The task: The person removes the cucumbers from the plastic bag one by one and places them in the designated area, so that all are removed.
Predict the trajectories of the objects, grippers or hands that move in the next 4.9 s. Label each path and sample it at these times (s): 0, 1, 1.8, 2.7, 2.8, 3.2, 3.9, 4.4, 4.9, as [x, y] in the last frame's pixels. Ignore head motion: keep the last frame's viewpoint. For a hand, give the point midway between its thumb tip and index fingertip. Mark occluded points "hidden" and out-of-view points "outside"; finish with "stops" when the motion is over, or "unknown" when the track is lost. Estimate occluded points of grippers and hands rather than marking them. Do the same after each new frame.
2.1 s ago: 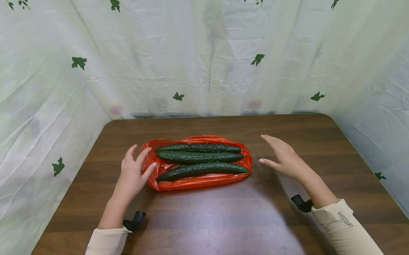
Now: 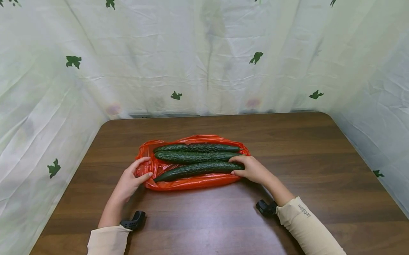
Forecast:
green cucumber: [201, 168] [202, 165] [206, 158] [251, 140] [261, 137] [289, 133] [295, 139] [294, 142] [291, 142]
right hand: [224, 167] [225, 162] [231, 155] [284, 140] [294, 138] [322, 136] [322, 141] [317, 142] [314, 142]

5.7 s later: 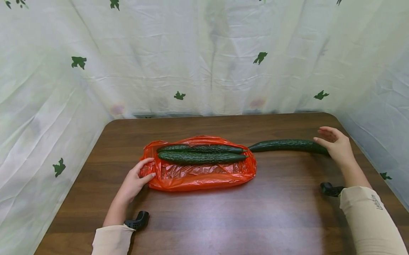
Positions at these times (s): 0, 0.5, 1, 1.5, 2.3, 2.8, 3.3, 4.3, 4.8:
green cucumber: [202, 158] [202, 158] [202, 158] [202, 158] [200, 165] [200, 165] [200, 164] [211, 155] [230, 150]
right hand: [310, 133] [279, 128] [243, 137] [225, 147] [218, 159] [217, 163] [217, 161] [233, 155] [253, 151]

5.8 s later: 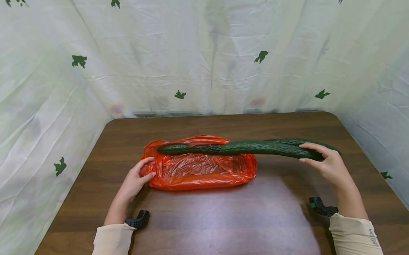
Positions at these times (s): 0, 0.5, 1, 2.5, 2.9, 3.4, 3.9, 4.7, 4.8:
green cucumber: [272, 147] [291, 150] [304, 153] stops
right hand: [294, 152] [312, 154] [325, 158] [320, 153] [320, 147] [301, 139] [264, 139] [222, 148] [220, 148]

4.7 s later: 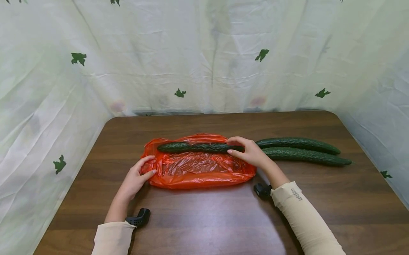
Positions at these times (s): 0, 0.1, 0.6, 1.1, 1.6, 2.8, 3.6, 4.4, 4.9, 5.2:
green cucumber: [201, 147] [201, 147] [200, 146] [200, 147] [200, 147] [201, 146] [209, 145] [229, 144] [256, 145] [275, 149]
right hand: [222, 147] [220, 147] [218, 146] [218, 147] [217, 147] [219, 147] [227, 144] [254, 145] [284, 150] [305, 156]

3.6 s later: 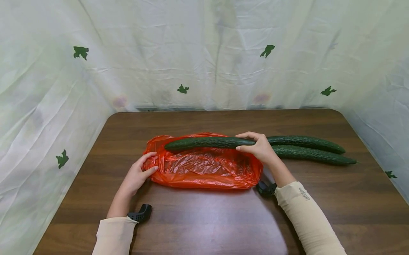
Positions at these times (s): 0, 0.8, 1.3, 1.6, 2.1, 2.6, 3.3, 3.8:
green cucumber: [212, 142] [233, 141] [260, 144] [279, 148] [313, 161] [328, 168] [323, 165] [315, 161]
right hand: [230, 142] [258, 143] [288, 149] [310, 155] [343, 168] [358, 175] [351, 167] [338, 159]

